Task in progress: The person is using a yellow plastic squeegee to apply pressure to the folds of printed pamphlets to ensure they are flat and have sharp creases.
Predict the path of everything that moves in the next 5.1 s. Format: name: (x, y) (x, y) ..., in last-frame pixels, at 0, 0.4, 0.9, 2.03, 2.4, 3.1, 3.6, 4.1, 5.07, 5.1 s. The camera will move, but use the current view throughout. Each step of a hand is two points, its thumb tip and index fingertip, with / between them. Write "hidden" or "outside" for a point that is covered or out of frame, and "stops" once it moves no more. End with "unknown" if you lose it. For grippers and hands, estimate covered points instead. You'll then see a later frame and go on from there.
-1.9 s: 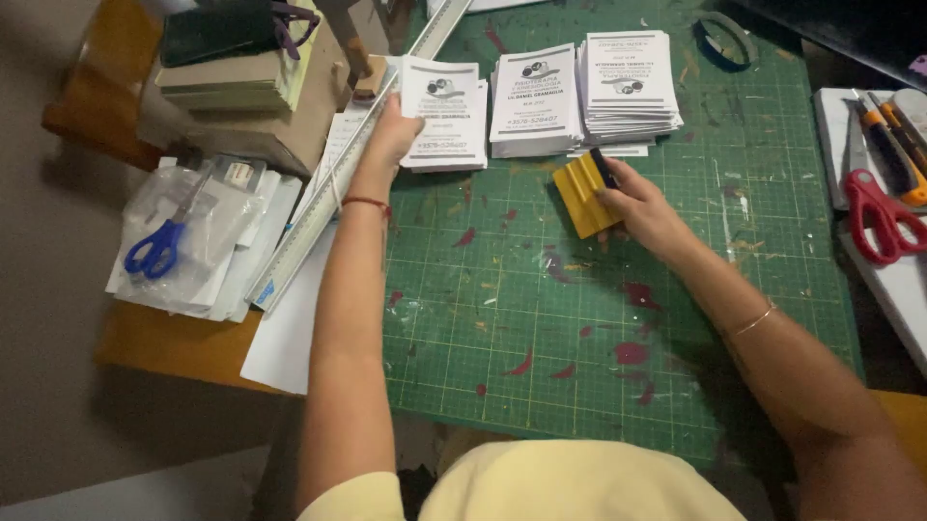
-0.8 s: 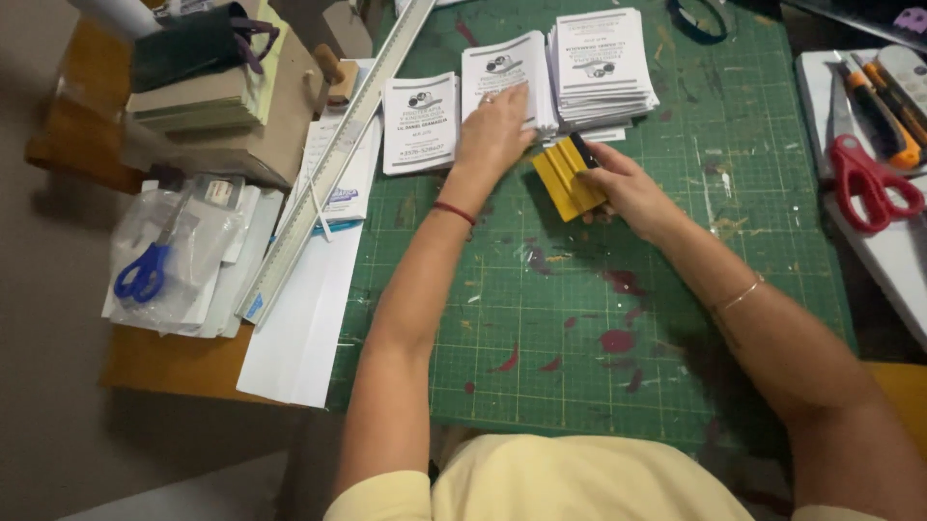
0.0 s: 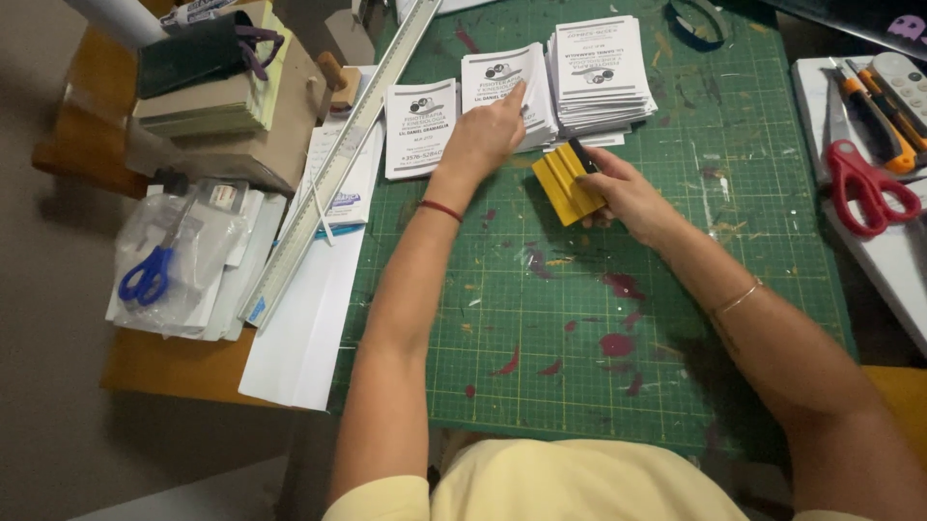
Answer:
yellow plastic squeegee: (568, 184) (568, 183) (573, 173) (568, 148) (596, 105) (589, 110) (588, 109) (588, 112) (582, 124) (582, 124)
bunch of printed pamphlets: (505, 91) (505, 92) (507, 93) (541, 238) (547, 208) (552, 199) (549, 196) (541, 196) (543, 213) (542, 213)
left hand: (516, 119)/(522, 80) (509, 121)/(521, 88) (505, 122)/(520, 88) (583, 294)/(580, 246) (527, 208)/(510, 180) (527, 204)/(525, 197) (527, 203)/(522, 196) (520, 200)/(511, 190) (528, 207)/(517, 194) (528, 206)/(517, 192)
right hand: (580, 179)/(569, 151) (581, 179)/(570, 150) (584, 171)/(575, 141) (546, 219)/(551, 163) (562, 192)/(574, 120) (573, 155)/(566, 152) (583, 147)/(565, 147) (581, 144)/(563, 148) (568, 151)/(567, 162) (570, 145)/(566, 160)

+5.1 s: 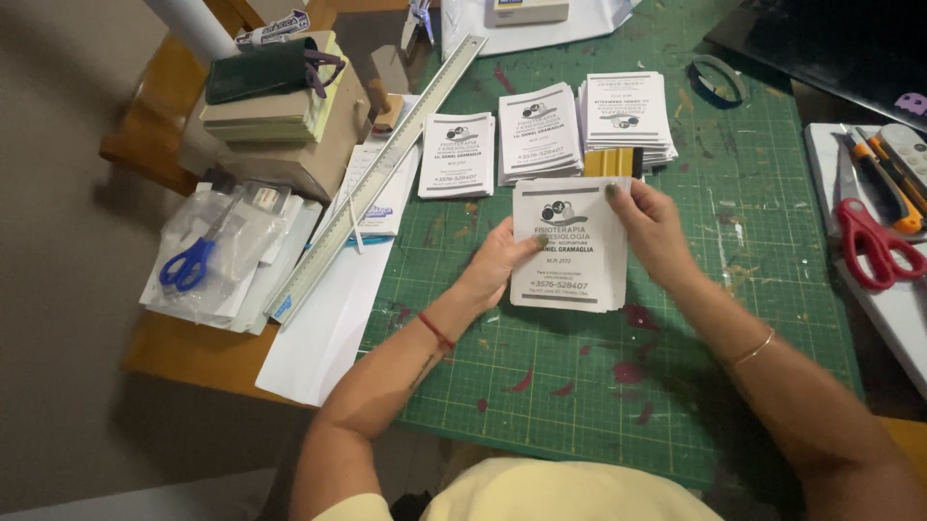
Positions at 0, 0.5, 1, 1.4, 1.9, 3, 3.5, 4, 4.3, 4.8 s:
yellow plastic squeegee: (613, 165) (615, 164) (614, 168) (609, 170) (636, 155) (575, 227) (574, 230) (635, 178) (633, 178) (624, 189)
bunch of printed pamphlets: (569, 243) (569, 244) (564, 248) (560, 252) (552, 249) (542, 249) (542, 251) stops
left hand: (555, 236)/(545, 223) (555, 233)/(545, 224) (545, 235)/(535, 223) (543, 237)/(535, 225) (532, 235)/(527, 221) (522, 238)/(511, 225) (519, 236)/(497, 202) (569, 241)/(582, 232) (561, 247)/(580, 237) (553, 249)/(570, 241)
right hand: (600, 183)/(595, 197) (598, 191)/(600, 201) (595, 200)/(600, 207) (591, 208)/(594, 206) (627, 195)/(614, 174) (582, 243)/(574, 192) (581, 246)/(573, 203) (640, 189)/(651, 168) (641, 192)/(649, 171) (632, 199)/(635, 180)

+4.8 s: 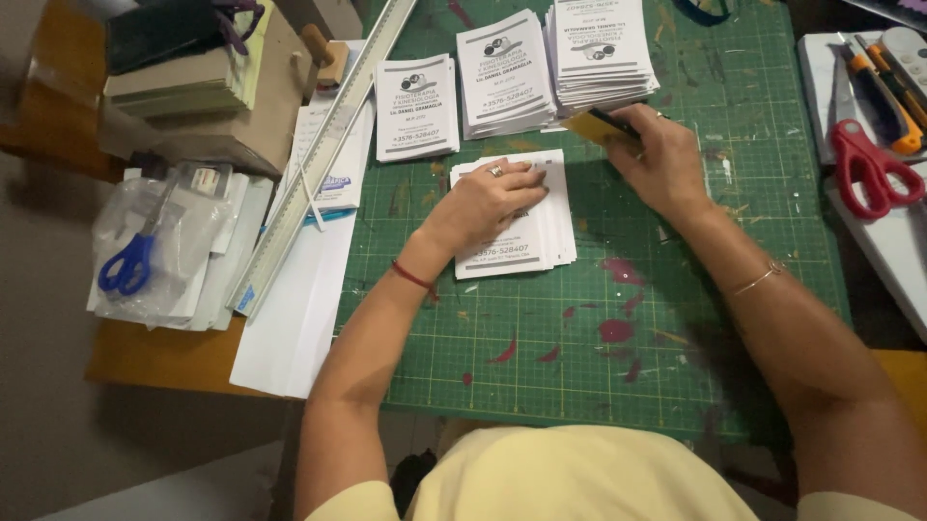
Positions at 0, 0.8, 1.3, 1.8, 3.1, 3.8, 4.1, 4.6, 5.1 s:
yellow plastic squeegee: (600, 130) (594, 130) (573, 172) (566, 178) (540, 234) (577, 239) (585, 186) (552, 164) (554, 122)
left hand: (528, 205)/(545, 194) (545, 215)/(567, 208) (529, 189)/(549, 169) (531, 190)/(552, 179) (529, 191)/(552, 176) (524, 179)/(544, 161) (560, 279)/(567, 253) (551, 289)/(571, 249) (550, 291)/(571, 250)
right hand: (608, 141)/(611, 120) (603, 143)/(605, 121) (586, 176)/(582, 169) (580, 182)/(577, 184) (560, 240)/(550, 235) (597, 251)/(589, 234) (583, 194)/(596, 171) (546, 176)/(565, 144) (550, 141)/(577, 119)

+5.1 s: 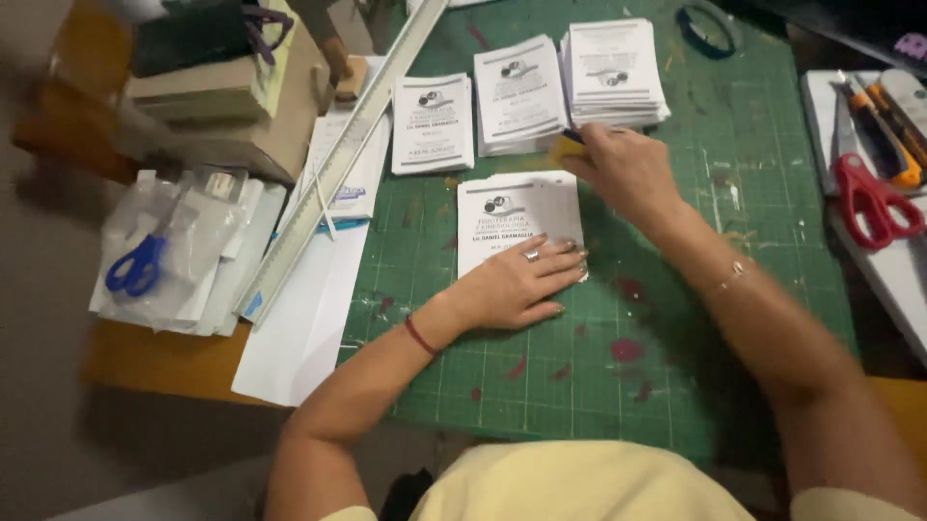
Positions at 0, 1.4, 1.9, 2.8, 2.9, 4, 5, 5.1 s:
yellow plastic squeegee: (569, 146) (622, 155) (605, 172) (609, 178) (605, 185) (582, 168) (565, 176) (568, 169)
bunch of printed pamphlets: (520, 227) (516, 229) (515, 230) (519, 228) (519, 228) (490, 173) (507, 174) (498, 165)
left hand: (562, 311)/(583, 271) (536, 300)/(558, 240) (483, 282)/(482, 208) (449, 255)/(451, 205) (452, 255)/(455, 206) (485, 188)/(476, 157) (489, 216)/(478, 177) (486, 207)/(469, 165)
right hand: (565, 164)/(592, 144) (612, 134)/(645, 120) (601, 158)/(619, 134) (599, 165)/(620, 140) (593, 174)/(611, 151) (582, 161)/(596, 128) (550, 187)/(556, 158) (560, 187)/(560, 153)

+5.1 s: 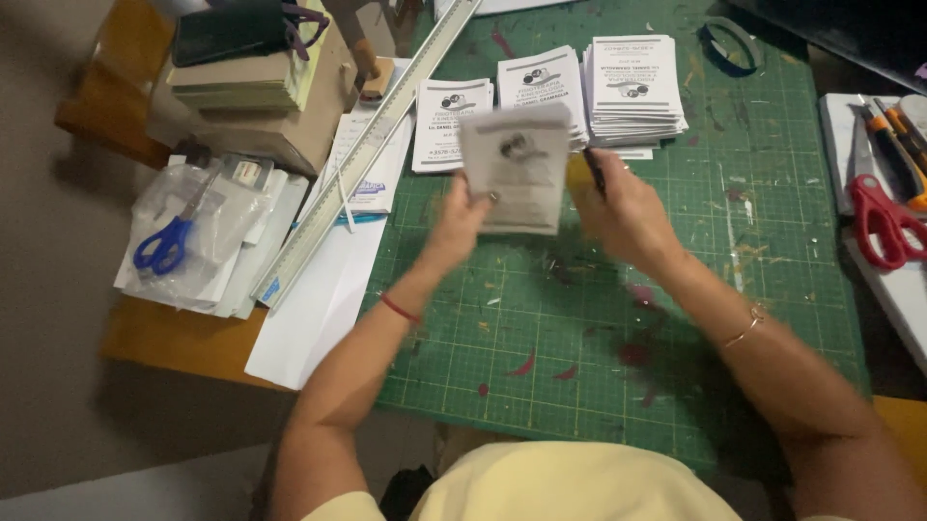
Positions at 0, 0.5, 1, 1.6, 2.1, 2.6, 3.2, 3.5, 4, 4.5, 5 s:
yellow plastic squeegee: (585, 177) (592, 194) (595, 189) (613, 179) (614, 179) (615, 180) (619, 177) (624, 174) (632, 222) (607, 205) (606, 217)
bunch of printed pamphlets: (517, 169) (445, 109) (456, 122) stops
bunch of printed pamphlets: (540, 90) (540, 90) (540, 90) (540, 90) (540, 90) (544, 99) (552, 87) (586, 131) (580, 208) (550, 191) (551, 198)
left hand: (503, 209)/(488, 168) (432, 130)/(417, 101) (427, 134)/(414, 114) (588, 150)/(563, 92) (571, 138)/(554, 88) (571, 126)/(563, 89) (550, 102)/(564, 72) (581, 172)/(595, 140) (599, 281)/(602, 212) (523, 199)/(516, 166) (525, 207)/(525, 178)
right hand: (577, 194)/(579, 161) (594, 192)/(590, 165) (598, 189)/(596, 160) (621, 168)/(618, 144) (619, 168)/(617, 148) (620, 166)/(617, 149) (627, 167)/(627, 145) (639, 151)/(616, 148) (595, 191)/(585, 188) (589, 198)/(587, 194) (586, 208)/(576, 197)

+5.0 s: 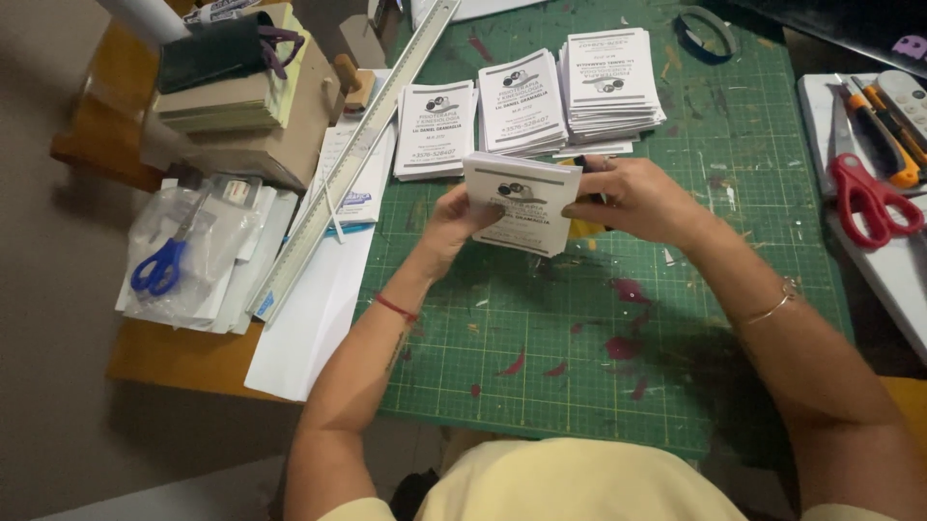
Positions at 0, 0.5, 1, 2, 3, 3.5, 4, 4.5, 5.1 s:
yellow plastic squeegee: (585, 217) (615, 236) (649, 196) (598, 195) (579, 183) (593, 158) (553, 204) (545, 242) (539, 257)
bunch of printed pamphlets: (521, 204) (529, 224) (526, 239) (519, 237) (518, 237) (518, 240) (524, 245) stops
left hand: (506, 211)/(504, 183) (520, 223)/(508, 191) (519, 228)/(502, 175) (546, 267)/(549, 232) (543, 281)/(526, 209) (534, 214)/(534, 185) (550, 194)/(560, 150) (562, 193)/(568, 148) (563, 194)/(568, 147)
right hand: (565, 209)/(554, 199) (585, 214)/(587, 213) (647, 192)/(620, 158) (595, 203)/(611, 193) (573, 191)/(583, 158) (593, 169)/(610, 164) (535, 223)/(576, 195) (527, 257)/(567, 233) (522, 274)/(562, 249)

